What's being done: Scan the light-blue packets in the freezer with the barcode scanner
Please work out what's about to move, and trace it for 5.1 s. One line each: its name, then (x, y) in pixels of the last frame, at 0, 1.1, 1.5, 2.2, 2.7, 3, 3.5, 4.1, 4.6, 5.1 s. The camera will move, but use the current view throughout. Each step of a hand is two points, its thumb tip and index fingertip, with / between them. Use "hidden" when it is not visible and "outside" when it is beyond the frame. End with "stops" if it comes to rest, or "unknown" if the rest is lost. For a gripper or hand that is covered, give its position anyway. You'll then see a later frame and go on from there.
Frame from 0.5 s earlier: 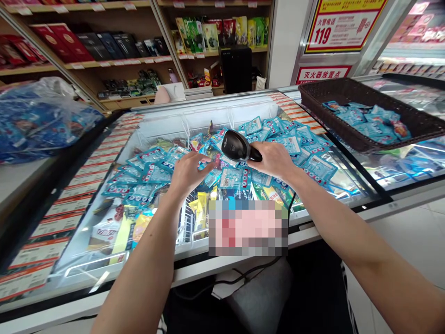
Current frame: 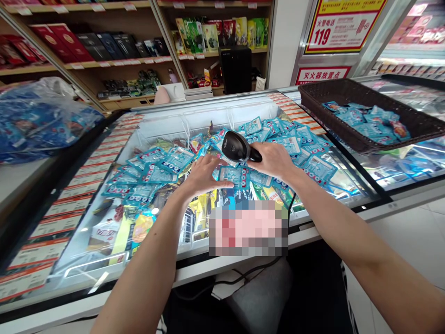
black barcode scanner: (238, 148) (240, 144) (237, 150) (235, 153) (235, 153) (234, 152) (236, 150) (237, 149) (239, 144) (245, 139)
light-blue packet: (234, 176) (202, 146) (201, 145) (201, 145) (201, 145) (201, 145) (183, 158) (173, 156) (170, 161) (168, 165)
left hand: (233, 186)/(228, 166) (203, 152)/(194, 151) (207, 152)/(195, 150) (207, 153)/(196, 148) (208, 153)/(196, 148) (208, 153)/(196, 147) (183, 159)/(171, 151) (197, 163)/(204, 155) (183, 166)/(195, 154) (210, 159)/(215, 148)
right hand: (249, 160)/(249, 151) (249, 158)/(251, 150) (248, 162)/(248, 152) (247, 165)/(246, 155) (246, 166)/(245, 155) (247, 165)/(246, 155) (248, 162)/(248, 155) (249, 162)/(249, 153) (250, 158)/(252, 151) (253, 152)/(257, 145)

